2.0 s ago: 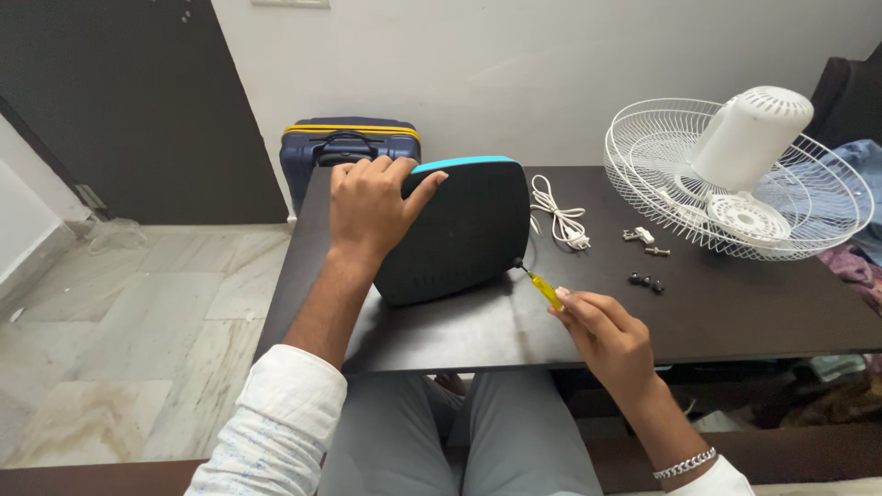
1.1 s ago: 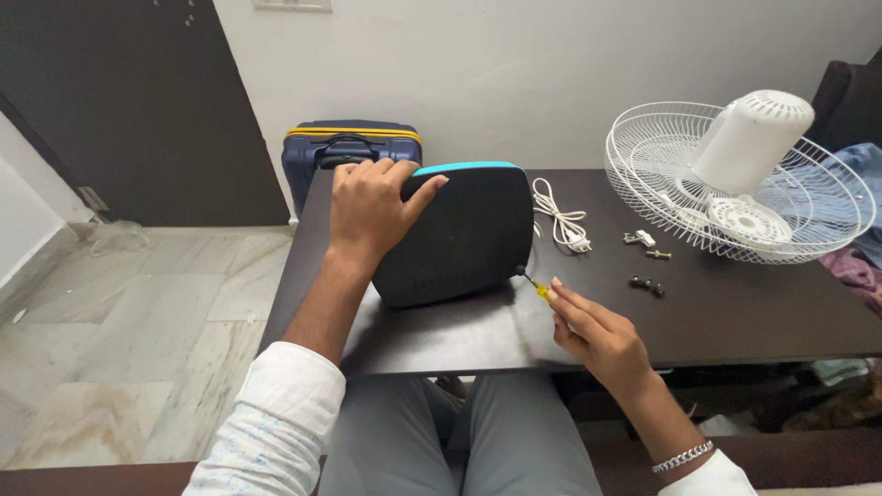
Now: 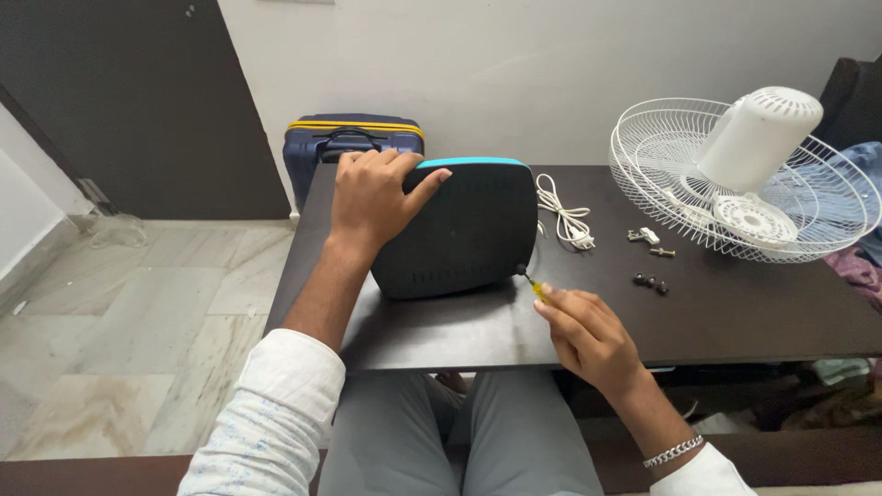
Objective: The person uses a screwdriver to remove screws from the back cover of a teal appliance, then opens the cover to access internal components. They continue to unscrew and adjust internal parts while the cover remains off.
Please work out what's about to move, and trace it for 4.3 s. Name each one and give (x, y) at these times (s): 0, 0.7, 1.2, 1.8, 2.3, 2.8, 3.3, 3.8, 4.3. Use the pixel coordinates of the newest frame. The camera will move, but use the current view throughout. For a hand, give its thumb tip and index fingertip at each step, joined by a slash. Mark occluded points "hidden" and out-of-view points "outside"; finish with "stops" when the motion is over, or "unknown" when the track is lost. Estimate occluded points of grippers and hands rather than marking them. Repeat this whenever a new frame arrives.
yellow-handled screwdriver: (543, 293) (540, 294) (534, 292) (555, 309) (561, 275) (530, 275) (535, 274) (533, 283) (610, 265)
left hand: (447, 175)/(416, 166) (446, 177)/(415, 170) (446, 175)/(415, 166) (445, 173)/(416, 164) (446, 181)/(416, 165) (447, 180)/(419, 164) (445, 181)/(415, 167) (447, 182)/(417, 164) (468, 174)/(447, 153)
right hand: (547, 317)/(541, 301) (546, 318)/(543, 310) (538, 321)/(541, 315) (547, 321)/(545, 308) (525, 286)/(543, 259) (507, 283)/(524, 267) (512, 284)/(530, 269) (510, 287)/(525, 273) (573, 268)/(582, 258)

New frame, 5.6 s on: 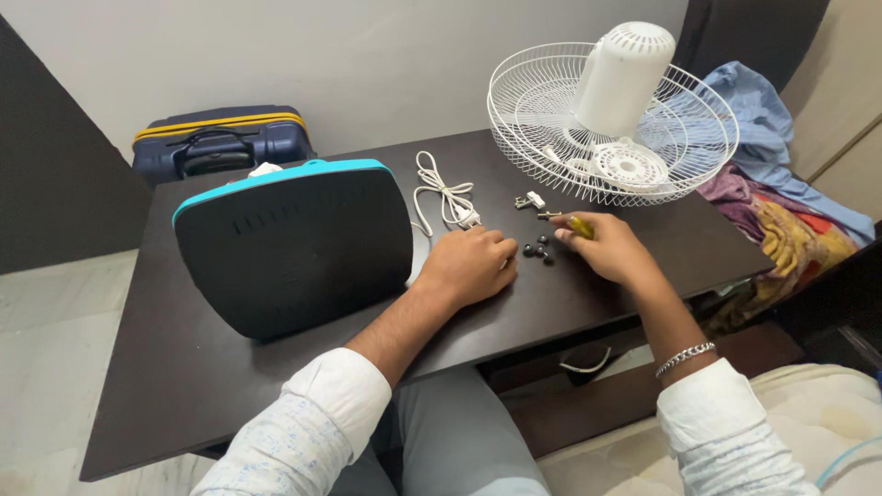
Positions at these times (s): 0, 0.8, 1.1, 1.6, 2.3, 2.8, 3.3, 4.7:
yellow-handled screwdriver: (577, 226) (438, 240) (440, 243) (472, 273) (452, 325) (609, 268) (576, 264) (572, 245)
black vented cover plate: (299, 254) (288, 262) (280, 275) (292, 333) (220, 464) (444, 388) (488, 361) (478, 359)
left hand: (512, 261)/(499, 259) (198, 300)/(149, 263) (217, 315)/(190, 283) (224, 362)/(209, 346) (117, 493)/(112, 495) (358, 394)/(386, 382) (375, 368)/(410, 366) (404, 394)/(405, 364)
right hand: (556, 233)/(555, 218) (399, 247)/(409, 214) (398, 248)/(408, 223) (427, 283)/(436, 271) (416, 336)/(412, 318) (574, 279)/(579, 256) (549, 273)/(556, 257) (545, 258)/(555, 244)

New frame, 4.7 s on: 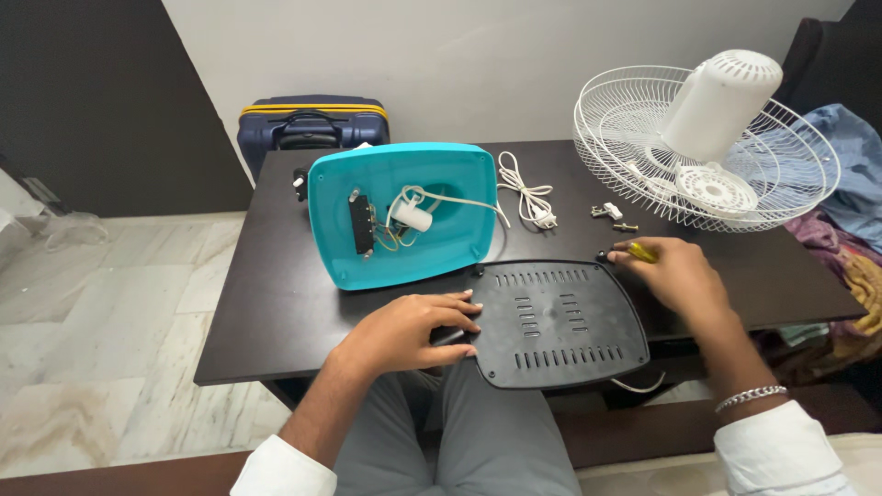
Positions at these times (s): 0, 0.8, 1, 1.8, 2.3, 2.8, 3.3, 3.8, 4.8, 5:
yellow-handled screwdriver: (641, 252) (545, 248) (506, 263) (632, 243) (607, 228) (511, 260) (613, 219) (632, 232) (504, 264) (485, 271)
black rubber foot with screw: (611, 249) (611, 249) (611, 249) (611, 249) (611, 249) (611, 249) (611, 249) (611, 247) (476, 266) (493, 261)
black rubber foot with screw: (602, 256) (512, 266) (483, 269) stops
black rubber foot with screw: (607, 259) (607, 259) (607, 259) (610, 254) (557, 261) (495, 269) (605, 235) stops
right hand: (612, 260)/(623, 250) (528, 266)/(537, 246) (501, 281)/(500, 258) (617, 258)/(626, 247) (582, 248)/(587, 235) (503, 275)/(503, 257) (593, 233)/(593, 222) (609, 245)/(617, 238) (498, 276)/(484, 258) (490, 280)/(471, 263)

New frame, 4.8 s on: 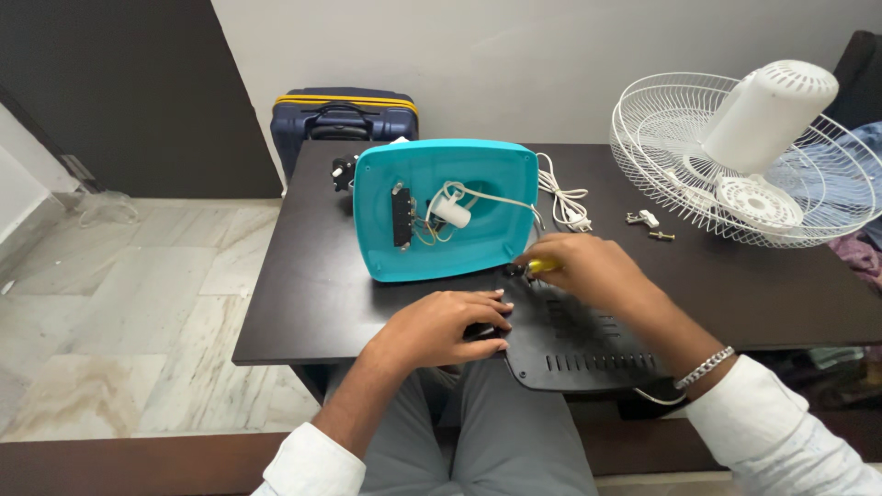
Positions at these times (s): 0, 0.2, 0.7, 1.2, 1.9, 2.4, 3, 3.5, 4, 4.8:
yellow-handled screwdriver: (542, 266) (522, 272) (506, 281) (609, 271) (696, 301) (721, 281) (523, 258) (452, 246) (468, 232) (455, 240)
black vented cover plate: (586, 329) (584, 330) (588, 330) (596, 321) (667, 302) (694, 294) (705, 290) stops
teal fan base: (445, 209) (445, 209) (445, 209) (445, 209) (445, 209) (445, 209) (437, 208) (441, 210) (462, 203) (463, 208)
black rubber foot with screw: (515, 266) (534, 262) (581, 251) (630, 239) stops
left hand: (499, 349)/(502, 329) (500, 349)/(502, 328) (503, 350)/(502, 328) (514, 375)/(514, 331) (587, 370)/(605, 302) (528, 260)/(530, 231) (393, 218)/(349, 171) (399, 205)/(370, 155) (423, 198)/(398, 161) (418, 205)/(393, 158)
right hand: (535, 278)/(521, 259) (526, 281)/(507, 263) (515, 288)/(511, 270) (581, 287)/(585, 263) (677, 310)/(682, 285) (697, 288)/(705, 267) (515, 233)/(502, 242) (428, 241)/(442, 224) (435, 217)/(449, 211) (435, 235)/(440, 220)

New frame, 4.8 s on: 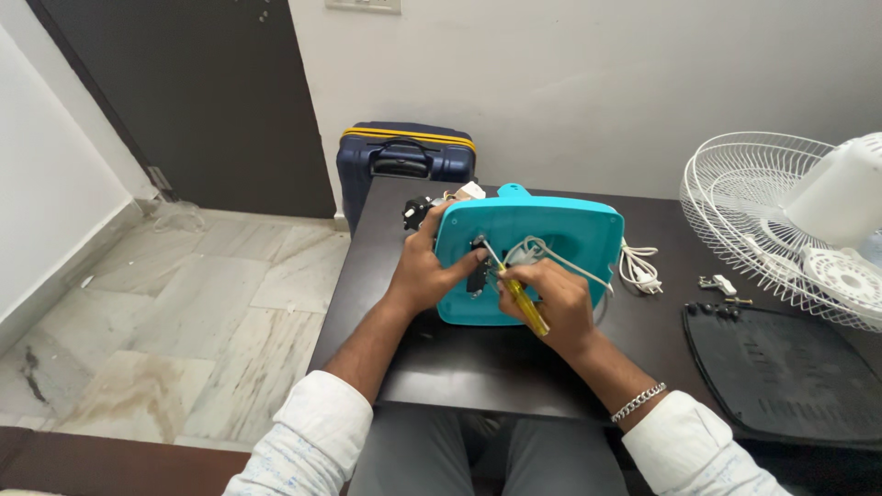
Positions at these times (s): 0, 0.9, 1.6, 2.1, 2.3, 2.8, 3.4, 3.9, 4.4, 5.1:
yellow-handled screwdriver: (520, 295) (530, 285) (532, 285) (511, 283) (510, 278) (500, 277) (487, 280) (491, 272) (489, 263) (494, 270)
left hand: (484, 254)/(463, 205) (484, 259)/(458, 190) (486, 249)/(465, 201) (490, 252)/(473, 208) (487, 251)/(493, 235) stops
right hand: (499, 286)/(507, 274) (508, 280)/(513, 264) (507, 278)/(515, 262) (491, 275)/(501, 257) (490, 269)/(503, 248) (486, 299)/(509, 277) (484, 313)/(470, 288) (482, 297)/(481, 299) (482, 306)/(497, 318) (505, 311)/(499, 315)

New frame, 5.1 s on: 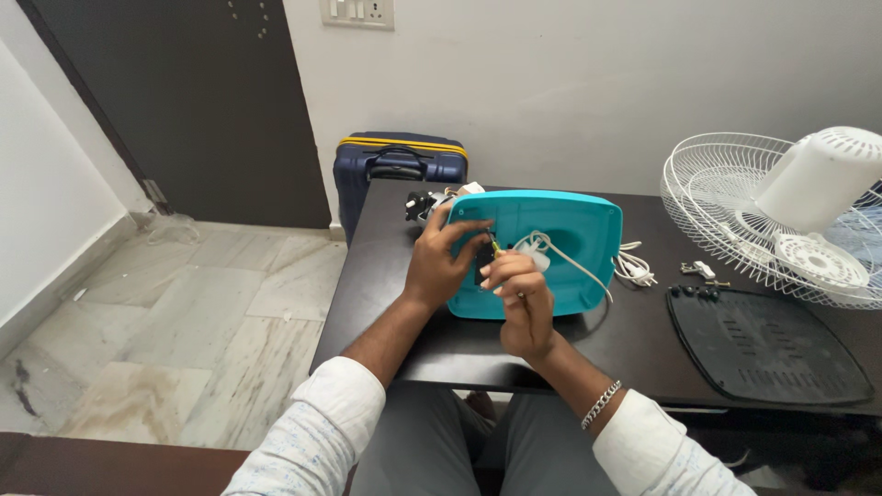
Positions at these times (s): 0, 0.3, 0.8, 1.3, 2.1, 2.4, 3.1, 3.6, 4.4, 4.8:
right hand: (507, 288)/(502, 292) (492, 285)/(488, 292) (485, 266)/(492, 289) (489, 277)/(487, 263) (476, 278)/(469, 264) (465, 294)/(463, 277) (480, 290)/(480, 277) (492, 284)/(495, 263) (498, 277)/(492, 261) (467, 298)/(471, 272)

